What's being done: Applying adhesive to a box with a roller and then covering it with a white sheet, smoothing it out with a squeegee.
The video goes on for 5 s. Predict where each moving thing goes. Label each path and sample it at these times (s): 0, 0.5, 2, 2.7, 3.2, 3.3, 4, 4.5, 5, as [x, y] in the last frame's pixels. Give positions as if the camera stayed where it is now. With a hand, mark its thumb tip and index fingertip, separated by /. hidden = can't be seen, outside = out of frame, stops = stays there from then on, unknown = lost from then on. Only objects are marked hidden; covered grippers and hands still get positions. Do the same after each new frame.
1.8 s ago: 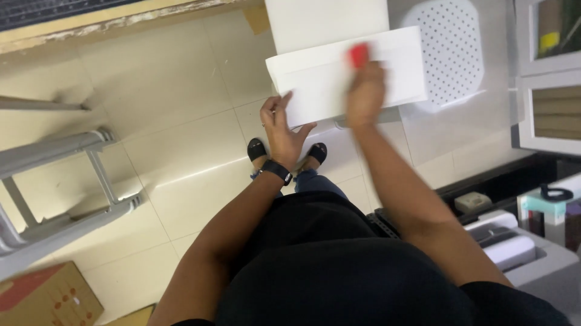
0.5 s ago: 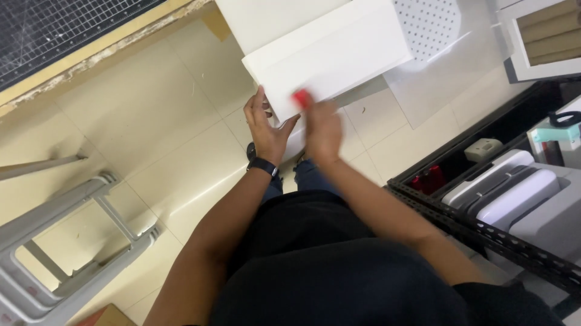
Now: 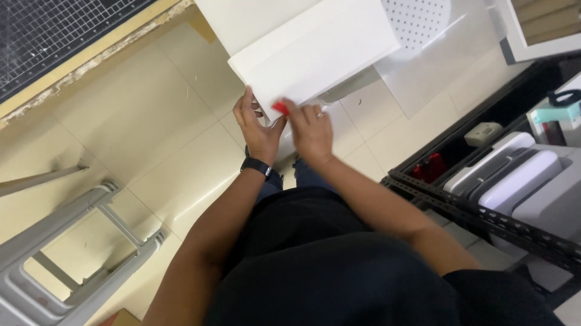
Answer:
red squeegee: [281, 108] [323, 81] [372, 51] [323, 52] [395, 19] [416, 16] [370, 55] [364, 58] [318, 81]
box covered with white sheet: [314, 53] [313, 58] [315, 55] [311, 58] [310, 53] [310, 56] [281, 76] stops
left hand: [287, 116]/[247, 92] [286, 117]/[245, 91] [288, 114]/[245, 90] [285, 118]/[243, 92] [286, 119]/[242, 92] [287, 118]/[243, 92] [310, 102]/[310, 71] [306, 105]/[302, 62] [305, 107]/[301, 63]
right hand: [293, 106]/[301, 99] [322, 79]/[329, 93] [364, 64]/[372, 58] [337, 67]/[329, 47] [390, 37]/[400, 24] [414, 31]/[425, 11] [366, 69]/[381, 45] [365, 73]/[375, 55] [329, 89]/[323, 72]

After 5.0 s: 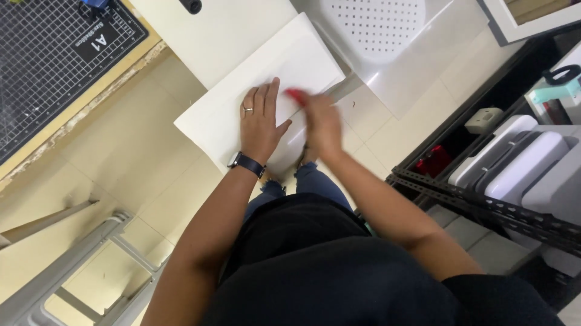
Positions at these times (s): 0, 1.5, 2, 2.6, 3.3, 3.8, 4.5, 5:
red squeegee: [295, 95] [333, 66] [330, 68] [304, 29] [289, 40] outside [336, 16] [348, 51]
left hand: [288, 120]/[276, 80] [300, 57]/[318, 26] [300, 110]/[294, 80] [302, 111]/[297, 82] [295, 111]/[292, 86] [294, 111]/[291, 86] [315, 86]/[303, 65] [336, 73]/[334, 70]
right hand: [307, 102]/[298, 86] [340, 65]/[334, 58] [333, 62]/[325, 58] [316, 26]/[306, 25] [296, 37]/[289, 29] outside [333, 10]/[331, 8] outside/[340, 28]

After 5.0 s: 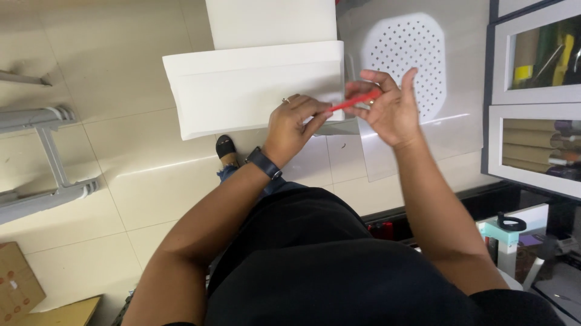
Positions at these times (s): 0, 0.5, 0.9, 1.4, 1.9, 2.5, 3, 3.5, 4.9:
red squeegee: [355, 101] [342, 129] [324, 96] [322, 94] [336, 70] [302, 55] [310, 76] [310, 61] [222, 84]
box covered with white sheet: [257, 90] [257, 88] [258, 87] [258, 86] [258, 88] [257, 90] [272, 82] [285, 81] [283, 81]
left hand: [333, 112]/[333, 108] [327, 125]/[323, 121] [291, 121]/[294, 96] [285, 120]/[289, 98] [285, 120]/[289, 98] [270, 123]/[266, 97] [249, 125]/[206, 84] [240, 119]/[210, 79] [223, 106]/[216, 87]
right hand: [404, 72]/[360, 76] [332, 118]/[326, 117] [331, 98]/[330, 86] [326, 94]/[326, 84] [339, 80]/[342, 70] [307, 58]/[307, 50] [324, 81]/[320, 54] [317, 81]/[317, 54] [230, 79]/[223, 73]

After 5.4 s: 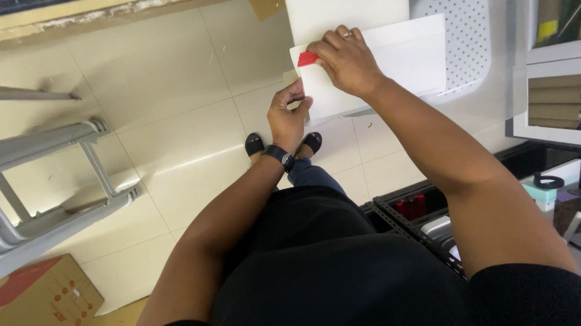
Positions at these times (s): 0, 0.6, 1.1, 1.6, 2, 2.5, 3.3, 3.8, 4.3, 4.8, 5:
red squeegee: [308, 59] [388, 52] [305, 66] [347, 89] [346, 97] [316, 113] [307, 100] [310, 118] [296, 78] [411, 72] [333, 103]
left hand: [308, 100]/[299, 82] [300, 98]/[297, 82] [292, 104]/[297, 81] [293, 102]/[301, 81] [294, 104]/[301, 81] [291, 104]/[300, 80] [289, 101]/[295, 81] [289, 101]/[297, 81] [287, 104]/[296, 82] [302, 95]/[297, 80] [305, 95]/[297, 81]
right hand: [318, 58]/[311, 52] [385, 68]/[394, 48] [321, 94]/[323, 56] [354, 103]/[359, 84] [346, 111]/[352, 93] [328, 118]/[322, 103] [328, 96]/[308, 93] [328, 107]/[309, 107] [323, 72]/[301, 71] [402, 90]/[410, 81] [349, 107]/[348, 102]

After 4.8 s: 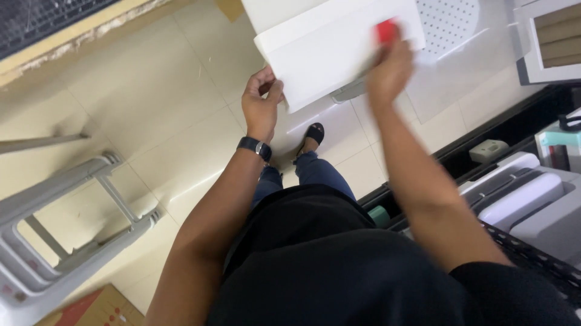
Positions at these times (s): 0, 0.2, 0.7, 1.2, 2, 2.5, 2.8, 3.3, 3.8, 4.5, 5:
red squeegee: [387, 33] [311, 83] [384, 52] [407, 42] [385, 52] [309, 91] [392, 47] [330, 68] [379, 37] [393, 30] [402, 31]
box covered with white sheet: [341, 43] [341, 43] [341, 44] [331, 48] [319, 53] [318, 56] [315, 54] [315, 54] [309, 54] stops
left hand: [277, 82]/[270, 69] [280, 81]/[270, 69] [294, 83]/[280, 67] [330, 89]/[326, 60] [315, 94]/[319, 58] [311, 97]/[316, 54] [311, 101]/[312, 56] [307, 99]/[306, 57] [313, 101]/[315, 64] [387, 83]/[381, 33] [353, 80]/[362, 46]
right hand: [381, 55]/[387, 43] [329, 84]/[327, 79] [387, 65]/[393, 55] [407, 41]/[411, 33] [376, 70]/[390, 51] [325, 94]/[322, 76] [385, 67]/[395, 47] [344, 79]/[348, 64] [389, 51]/[390, 26] [394, 22]/[395, 9] [402, 39]/[400, 23]

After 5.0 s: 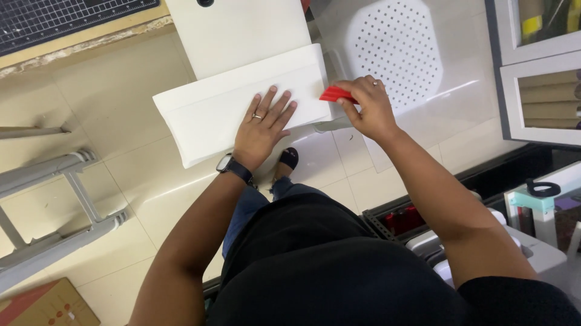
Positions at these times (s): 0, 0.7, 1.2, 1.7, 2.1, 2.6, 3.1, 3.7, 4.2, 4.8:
red squeegee: [337, 94] [341, 80] [332, 83] [324, 90] [326, 89] [345, 93] [347, 116] [333, 96] [333, 99] [328, 109]
left hand: [291, 131]/[298, 102] [301, 129]/[304, 100] [305, 126]/[309, 100] [299, 128]/[304, 102] [298, 127]/[305, 102] [304, 126]/[308, 100] [315, 104]/[324, 96] [312, 112]/[318, 93] [310, 111]/[319, 90] [301, 123]/[296, 96]
right hand: [337, 102]/[334, 87] [343, 86]/[339, 70] [336, 87]/[329, 74] [330, 90]/[323, 84] [332, 91]/[325, 86] [347, 97]/[341, 85] [343, 118]/[343, 104] [332, 91]/[333, 92] [331, 95]/[330, 90] [329, 108]/[330, 94]

